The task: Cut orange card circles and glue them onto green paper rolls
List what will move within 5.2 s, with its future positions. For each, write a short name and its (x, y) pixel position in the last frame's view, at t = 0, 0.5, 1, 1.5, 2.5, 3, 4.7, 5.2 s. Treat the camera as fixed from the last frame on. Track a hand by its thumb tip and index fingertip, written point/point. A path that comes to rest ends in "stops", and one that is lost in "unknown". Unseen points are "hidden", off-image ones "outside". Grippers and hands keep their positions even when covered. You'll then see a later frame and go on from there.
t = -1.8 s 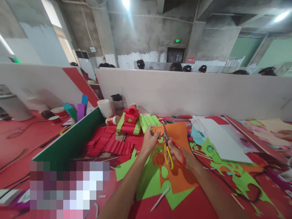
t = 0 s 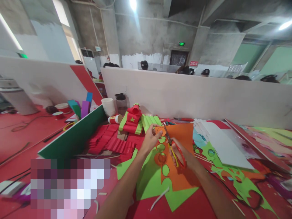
orange card sheet with holes: (178, 158) (178, 158) (178, 159) (178, 160) (176, 164) stops

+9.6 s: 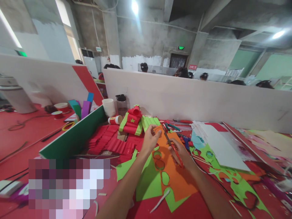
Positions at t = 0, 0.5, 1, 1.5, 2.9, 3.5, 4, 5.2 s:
left hand: (162, 130)/(159, 129) (164, 131)/(160, 130) (163, 129)/(162, 131) stops

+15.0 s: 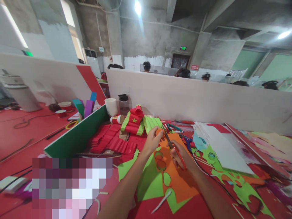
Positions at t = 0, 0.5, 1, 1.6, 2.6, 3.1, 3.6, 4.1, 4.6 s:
scissors with red and yellow handles: (173, 149) (174, 149) (174, 148) (174, 148) (175, 148) (175, 149) (176, 149) (176, 147) (188, 145)
small orange card circle: (159, 132) (160, 132) (159, 132) (159, 132) (160, 133) (160, 134) (161, 134) (161, 136) (158, 138)
left hand: (164, 131)/(162, 135) (165, 131)/(163, 134) (165, 131)/(163, 134) (164, 132)/(162, 135) (165, 133)/(163, 136) (166, 134)/(164, 137) (166, 135)/(164, 138) (167, 136)/(162, 139) (161, 141)/(159, 142)
right hand: (170, 149)/(167, 147) (169, 148)/(168, 147) (168, 149)/(168, 148) (170, 148)/(169, 148) (172, 150)/(170, 147) (171, 149)/(170, 148) (172, 149)/(170, 148) (171, 149)/(172, 148) (182, 146)/(182, 140)

